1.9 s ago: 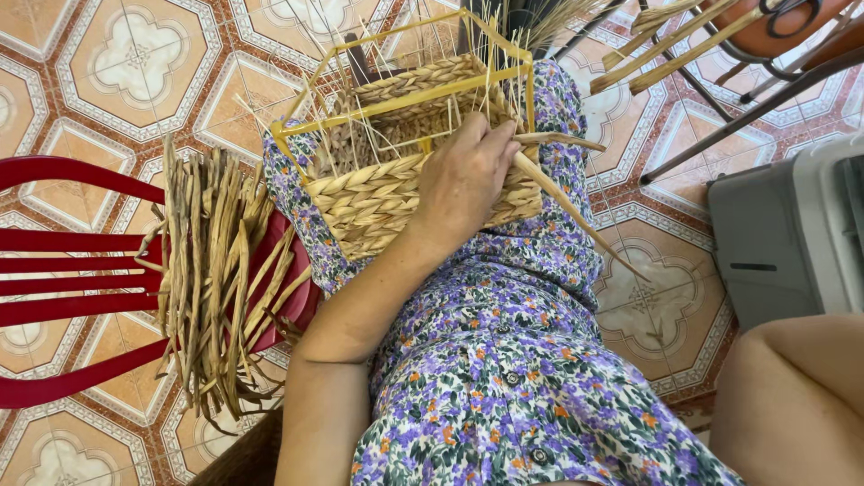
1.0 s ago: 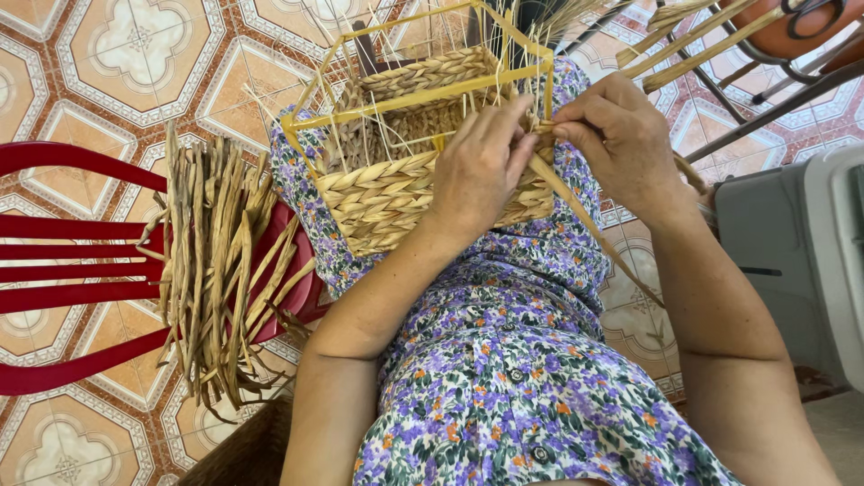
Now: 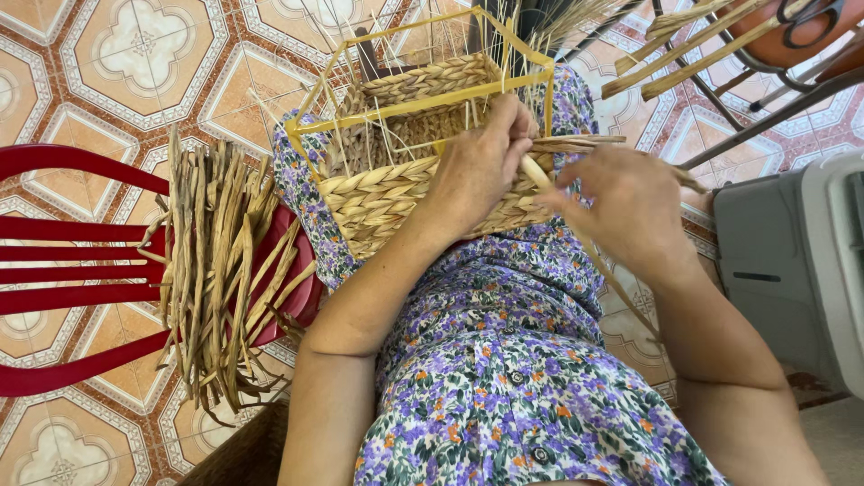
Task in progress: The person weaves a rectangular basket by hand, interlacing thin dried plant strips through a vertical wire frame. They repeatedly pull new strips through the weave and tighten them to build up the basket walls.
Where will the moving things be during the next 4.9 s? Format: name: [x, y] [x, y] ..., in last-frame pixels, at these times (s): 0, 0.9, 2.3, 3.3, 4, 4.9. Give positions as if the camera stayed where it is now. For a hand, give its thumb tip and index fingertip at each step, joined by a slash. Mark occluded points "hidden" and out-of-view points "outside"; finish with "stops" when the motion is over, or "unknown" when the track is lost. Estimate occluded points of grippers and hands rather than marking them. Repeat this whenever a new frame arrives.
rectangular woven basket with yellow wire frame: [425, 149] [421, 149] [426, 153] [390, 143] [500, 121] [485, 129]
dried plant strip: [601, 263] [548, 78] [593, 157] [554, 98] [402, 219] [402, 222]
long dried plant strip: [682, 177] hidden [589, 206] [610, 94] [550, 172] [489, 191]
left hand: [532, 140]/[522, 126] [538, 141]/[528, 118] [536, 171]/[556, 126] [522, 88]/[510, 85] [349, 127]/[357, 103] [349, 144]/[351, 131]
right hand: [549, 196]/[569, 180] [562, 125]/[561, 107] [621, 143]/[602, 156] [572, 150]/[571, 143] [619, 153]/[645, 124] [436, 152]/[422, 137]

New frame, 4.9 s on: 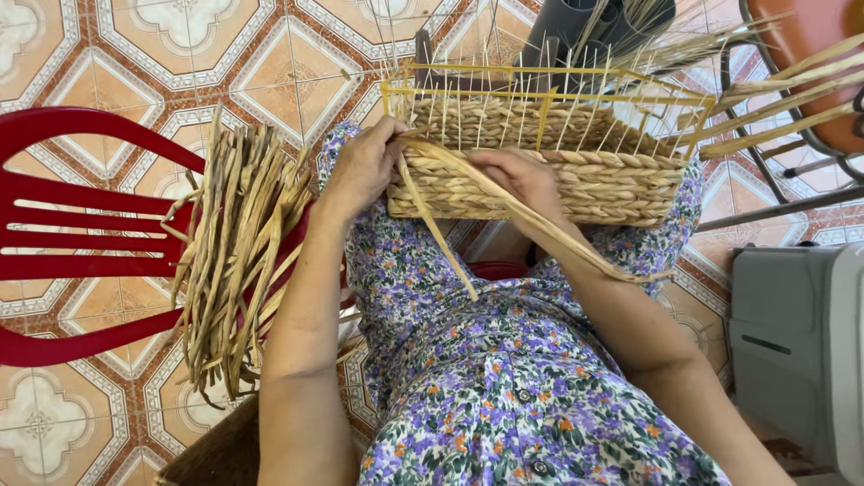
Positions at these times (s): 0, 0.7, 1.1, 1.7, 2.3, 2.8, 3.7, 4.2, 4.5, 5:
rectangular woven basket with yellow wire frame: [540, 155] [539, 157] [541, 157] [547, 158] [548, 160] [545, 157] [527, 158] [508, 155] stops
dried plant strip: [435, 229] [414, 242] [432, 236] [429, 237] [466, 91] [441, 145] [456, 148] stops
long dried plant strip: [527, 213] [537, 130] [439, 153] [427, 153] [603, 221] [430, 168] [517, 212] stops
left hand: [402, 146]/[405, 134] [400, 137]/[400, 137] [410, 149]/[413, 141] [401, 131]/[412, 132] [419, 140]/[418, 141] [419, 150]/[421, 145] [376, 142]/[376, 128] [356, 149]/[364, 136] [358, 147]/[365, 133] [358, 142]/[367, 131]
right hand: [487, 169]/[476, 152] [408, 158]/[410, 156] [429, 166]/[434, 122] [441, 161]/[445, 150] [448, 145]/[446, 131] [447, 156]/[453, 136] [685, 134]/[671, 131] [667, 123]/[648, 123] [663, 122]/[646, 122] [659, 112]/[647, 116]

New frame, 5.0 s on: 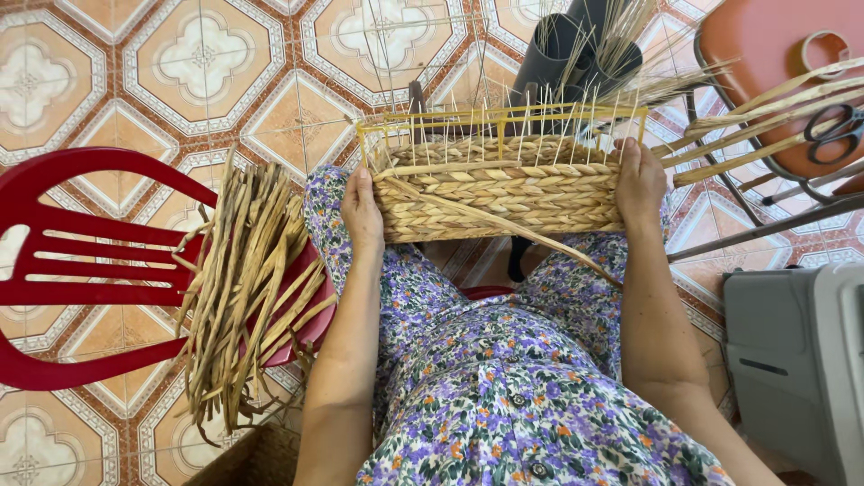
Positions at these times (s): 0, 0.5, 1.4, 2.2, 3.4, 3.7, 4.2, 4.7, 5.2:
rectangular woven basket with yellow wire frame: [499, 178] [505, 182] [512, 178] [522, 175] [515, 175] stops
dried plant strip: [448, 167] [448, 167] [455, 163] [430, 185] [445, 215] [450, 170] [445, 156] [467, 170] [463, 180]
long dried plant strip: [506, 225] [506, 225] [553, 254] [542, 109] [548, 209] [515, 171] [514, 199] [514, 226] [515, 239]
left hand: [362, 171]/[369, 162] [364, 183]/[369, 173] [401, 160]/[393, 144] [420, 165]/[412, 163] [404, 143]/[405, 144] [434, 167]/[436, 168] [432, 163]/[431, 166] [439, 152]/[447, 156] [437, 154]/[449, 152]
right hand: [635, 142]/[625, 146] [640, 151]/[626, 153] [435, 214]/[447, 183] [444, 175]/[436, 166] [462, 221]/[446, 207] [475, 172]/[464, 166] [435, 171]/[437, 167] [492, 182]/[511, 176] [487, 200]/[498, 201]

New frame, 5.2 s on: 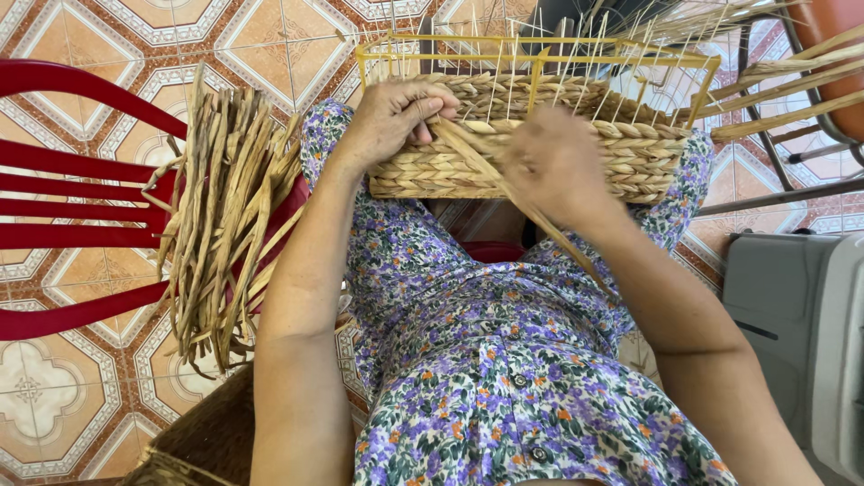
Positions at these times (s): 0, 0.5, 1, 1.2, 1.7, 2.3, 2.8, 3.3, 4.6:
dried plant strip: [473, 138] [490, 121] [471, 142] [478, 149] [493, 164] [493, 150] [491, 106] [501, 94] hidden
long dried plant strip: [527, 205] [506, 176] [639, 20] [644, 24] [636, 98] [531, 134] [521, 140] [511, 146] [569, 208]
left hand: [442, 102]/[456, 99] [442, 97]/[431, 85] [458, 119]/[452, 118] [450, 120]/[449, 120] [464, 132]/[467, 129] [448, 93]/[443, 85] [481, 120]/[479, 120] [484, 116]/[481, 126] [243, 221]/[234, 226]
right hand: [498, 160]/[510, 162] [509, 193]/[520, 172] [495, 144]/[488, 132] [477, 123]/[478, 108] [530, 132]/[539, 104] [534, 173]/[539, 135] [515, 115]/[506, 94] [497, 124]/[506, 112] [598, 257]/[591, 250]

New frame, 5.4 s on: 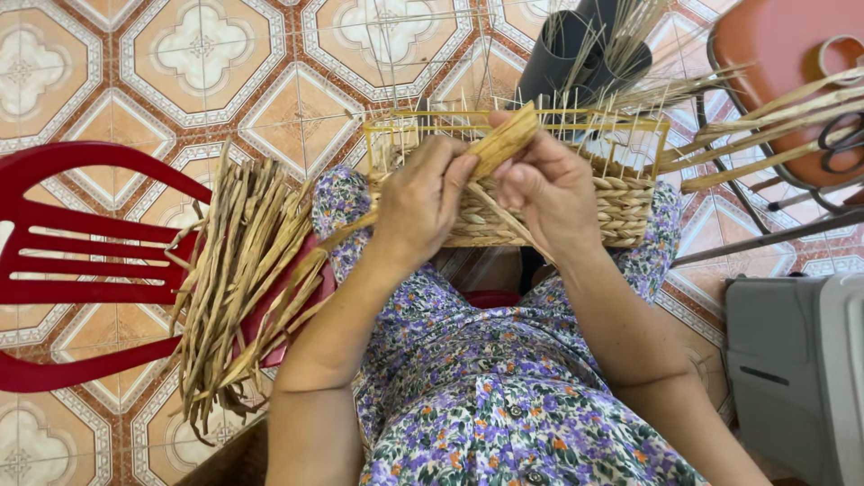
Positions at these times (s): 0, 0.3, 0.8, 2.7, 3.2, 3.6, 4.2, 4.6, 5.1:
rectangular woven basket with yellow wire frame: [513, 186] [513, 186] [513, 186] [504, 176] [489, 185] [491, 177] [487, 168] stops
long dried plant strip: [520, 229] [520, 229] [520, 229] [520, 229] [520, 229] [520, 229] [476, 190] [477, 189] [492, 207]
wide dried plant strip: [365, 223] [391, 242] [404, 237] hidden [637, 296] [644, 130] [589, 207] [583, 207] [598, 242]
left hand: [470, 157]/[468, 154] [520, 170]/[514, 144] [529, 181]/[516, 183] [371, 176]/[362, 160] [355, 184]/[347, 169] [374, 158]/[366, 147] [451, 166]/[443, 160] [451, 175]/[442, 173] [460, 155]/[451, 152]
right hand: [515, 171]/[500, 124] [552, 133]/[536, 107] [560, 142]/[569, 115] outside [635, 191]/[630, 183] [655, 140]/[649, 128] [479, 161]/[483, 153] [467, 166]/[471, 160] [477, 181]/[488, 170]

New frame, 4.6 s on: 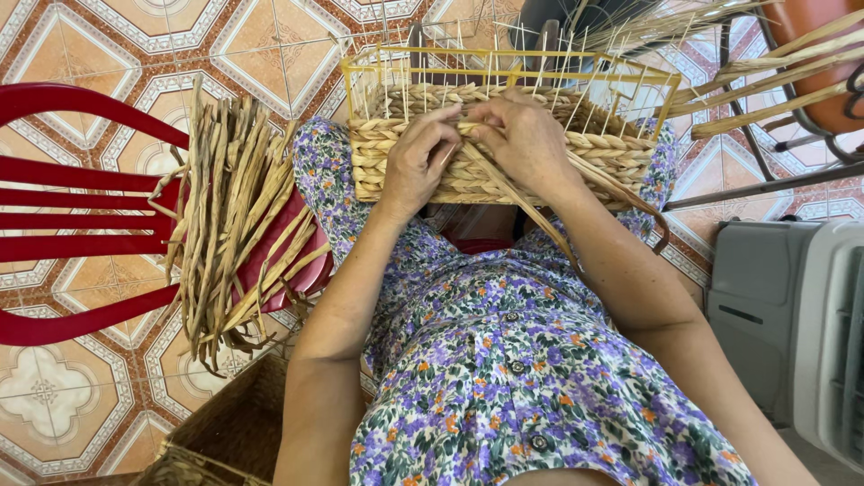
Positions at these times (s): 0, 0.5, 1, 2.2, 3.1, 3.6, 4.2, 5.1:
long dried plant strip: [529, 209] [540, 223] [658, 94] [588, 169] [521, 159] [521, 168] [534, 169] [554, 170]
wide dried plant strip: [607, 180] [622, 219] hidden [553, 236] [638, 178] [608, 119] outside [415, 61]
left hand: [462, 142]/[453, 140] [471, 119]/[462, 115] [483, 139]/[479, 136] [482, 125]/[487, 132] [488, 160]/[492, 150] [495, 136]/[485, 131] stops
right hand: [479, 131]/[483, 123] [491, 150]/[504, 136] [521, 145]/[513, 134] [661, 199]/[661, 196] [509, 168]/[521, 148] [518, 194]/[520, 187] [504, 118]/[514, 109] [522, 116]/[521, 114]

